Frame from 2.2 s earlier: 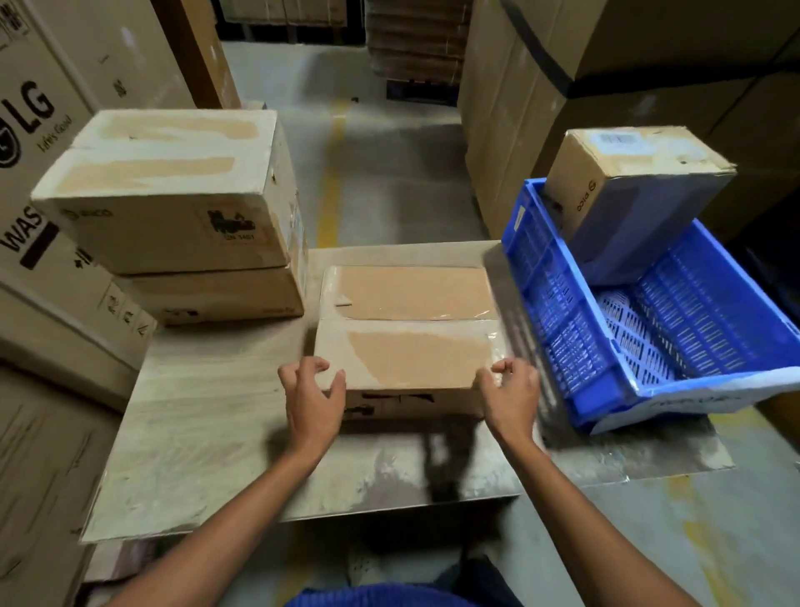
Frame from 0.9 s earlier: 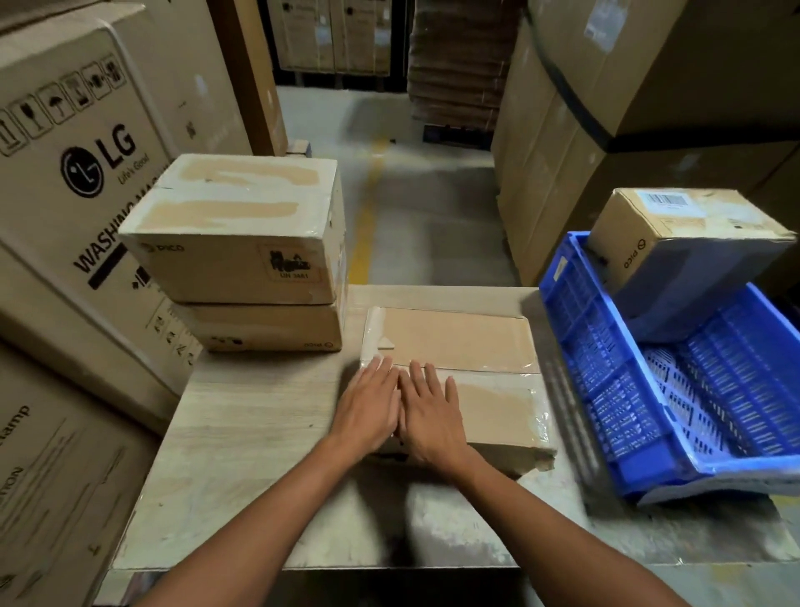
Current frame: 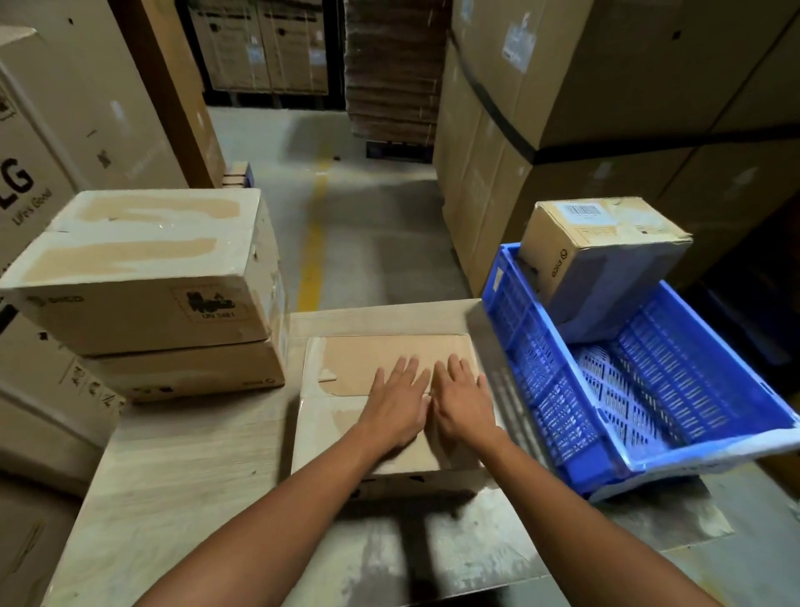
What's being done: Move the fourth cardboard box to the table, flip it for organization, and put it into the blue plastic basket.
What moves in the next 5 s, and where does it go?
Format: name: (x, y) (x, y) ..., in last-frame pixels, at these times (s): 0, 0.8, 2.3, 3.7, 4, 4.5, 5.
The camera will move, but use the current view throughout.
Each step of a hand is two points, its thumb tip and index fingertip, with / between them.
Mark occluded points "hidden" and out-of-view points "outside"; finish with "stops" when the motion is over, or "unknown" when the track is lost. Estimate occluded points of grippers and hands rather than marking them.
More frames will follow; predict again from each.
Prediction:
brown PICO cardboard box: (390, 411) (397, 412) (436, 410) (434, 403) (432, 406) (414, 383) (387, 451)
left hand: (428, 393)/(427, 365) (363, 386)/(359, 356) (421, 411)/(421, 376) (430, 362)/(427, 330) (417, 363)/(410, 315) (307, 322)/(349, 319) (318, 396)/(359, 402)
right hand: (435, 392)/(440, 362) (371, 389)/(371, 360) (425, 382)/(437, 361) (433, 364)/(437, 347) (442, 368)/(464, 317) (499, 330)/(470, 335) (454, 401)/(425, 429)

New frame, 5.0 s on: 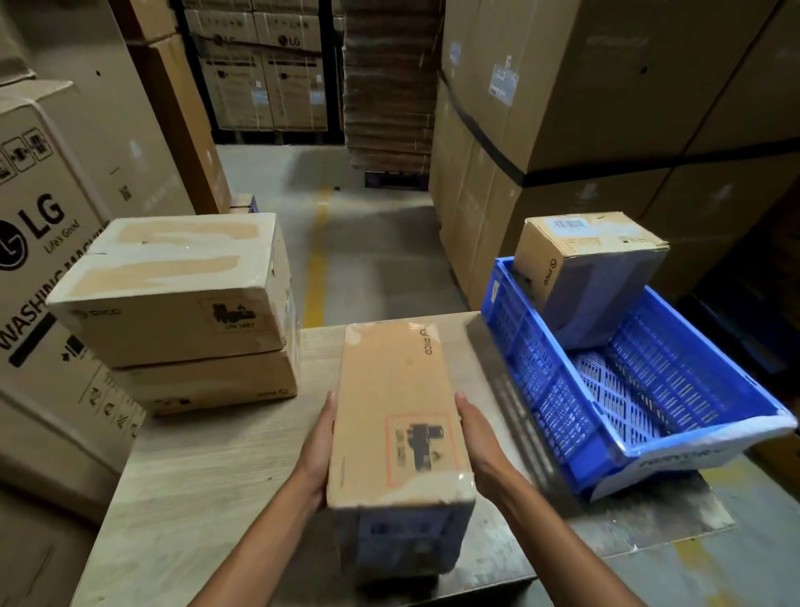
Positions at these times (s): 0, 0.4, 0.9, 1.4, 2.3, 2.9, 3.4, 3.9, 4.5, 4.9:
brown PICO cardboard box: (399, 444) (400, 450) (395, 391) (382, 377) (380, 380) (383, 379) (386, 377) (400, 373) (406, 328) (456, 261)
left hand: (335, 393)/(372, 400) (333, 368)/(370, 385) (321, 334)/(354, 342) (364, 391)/(351, 371) (367, 362)/(366, 335) (369, 327)/(375, 307) (359, 315)/(339, 301) (343, 308)/(347, 303) (375, 294)/(352, 295) (395, 218)/(396, 233)
right hand: (459, 395)/(433, 424) (453, 379)/(433, 406) (455, 343)/(426, 349) (437, 372)/(433, 357) (373, 371)/(372, 360) (377, 321)/(385, 318) (395, 313)/(423, 297) (433, 330)/(457, 301) (450, 328)/(477, 328) (524, 246)/(555, 249)

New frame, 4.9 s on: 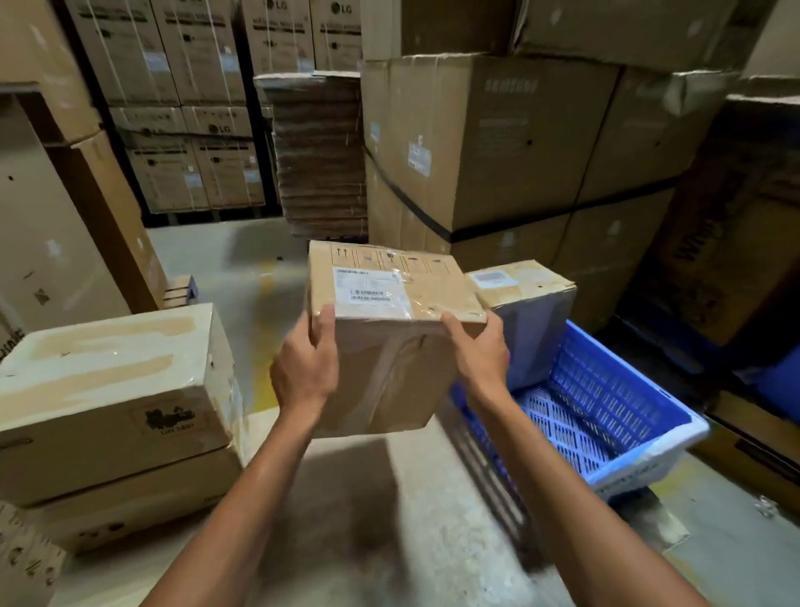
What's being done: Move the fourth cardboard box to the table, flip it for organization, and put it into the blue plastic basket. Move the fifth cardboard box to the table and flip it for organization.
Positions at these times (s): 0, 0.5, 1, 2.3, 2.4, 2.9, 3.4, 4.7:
brown PICO cardboard box: (388, 335) (575, 281) (570, 317) (551, 363) (563, 363) stops
left hand: (324, 305)/(329, 315) (544, 200)/(515, 240) (568, 275)/(565, 292) (587, 350)/(562, 322) (605, 345)/(577, 308) outside outside outside
right hand: (447, 310)/(476, 307) (688, 176)/(689, 182) (656, 255)/(661, 259) (611, 336)/(610, 310) (624, 333)/(631, 301) outside outside outside

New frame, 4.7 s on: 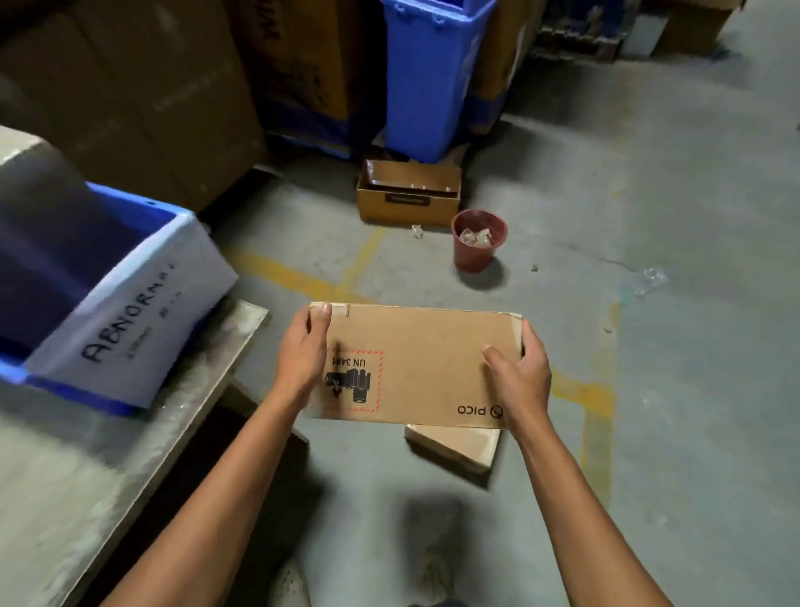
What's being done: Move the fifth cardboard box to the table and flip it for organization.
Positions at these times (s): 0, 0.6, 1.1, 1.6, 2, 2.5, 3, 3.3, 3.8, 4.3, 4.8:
brown PICO cardboard box: (412, 365) outside outside outside outside outside outside outside outside outside outside
left hand: (324, 303)/(334, 313) outside outside outside outside outside outside outside outside outside outside
right hand: (486, 347)/(508, 326) outside/(55, 352) outside outside outside outside outside outside outside outside outside

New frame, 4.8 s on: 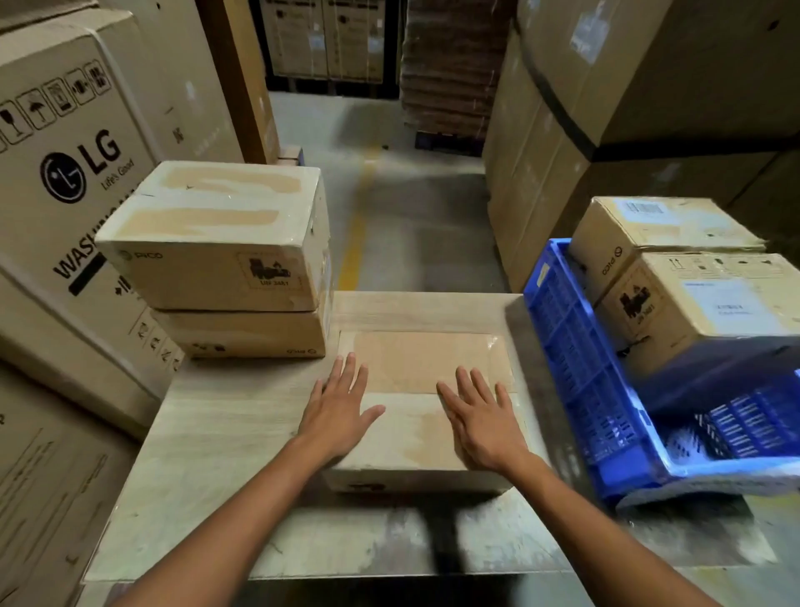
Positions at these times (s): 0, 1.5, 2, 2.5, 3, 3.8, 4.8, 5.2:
brown PICO cardboard box: (425, 408) (429, 377) (430, 379) (428, 377) (427, 378) (429, 369) (423, 389) (422, 390)
left hand: (381, 401)/(362, 358) (418, 398)/(400, 378) (381, 363)/(371, 330) (419, 344)/(418, 315) (409, 358)/(405, 324) (377, 389)/(347, 333) (433, 441)/(419, 393) (380, 399)/(373, 363)
right hand: (454, 408)/(443, 377) (474, 394)/(476, 368) (413, 372)/(418, 363) (428, 345)/(433, 321) (459, 355)/(457, 329) (488, 404)/(520, 346) (449, 455)/(454, 407) (392, 401)/(399, 374)

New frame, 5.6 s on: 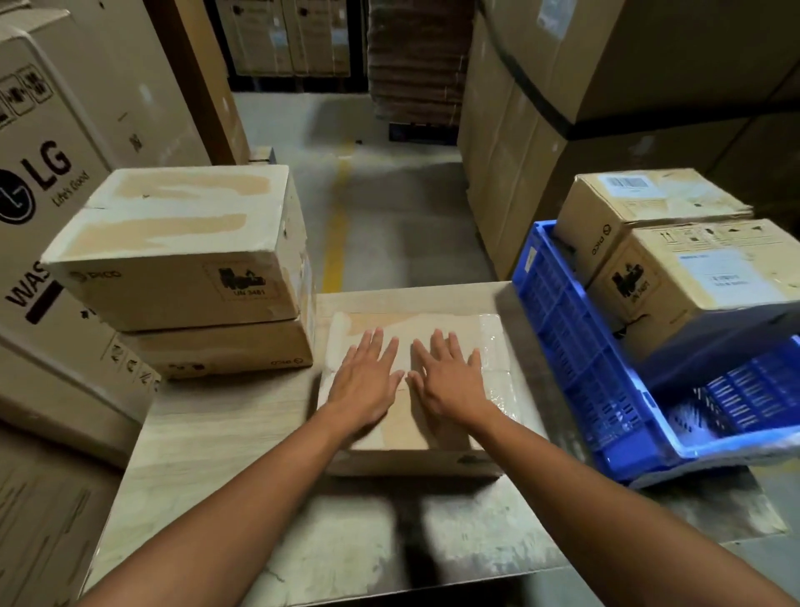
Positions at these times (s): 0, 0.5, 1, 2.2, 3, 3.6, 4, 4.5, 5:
brown PICO cardboard box: (416, 392) (420, 390) (419, 390) (430, 381) (431, 389) (432, 387) (429, 388) (422, 385) (432, 380)
left hand: (402, 365)/(395, 331) (444, 363)/(442, 333) (409, 356)/(391, 321) (365, 401)/(318, 384) (392, 404)/(386, 391) (391, 350)/(385, 318) (422, 351)/(419, 319) (470, 359)/(458, 324) (383, 345)/(334, 308)
right hand: (411, 369)/(418, 336) (449, 360)/(464, 328) (415, 366)/(419, 335) (499, 411)/(545, 375) (429, 394)/(443, 400) (401, 353)/(400, 333) (428, 352)/(423, 331) (479, 347)/(481, 318) (482, 353)/(524, 319)

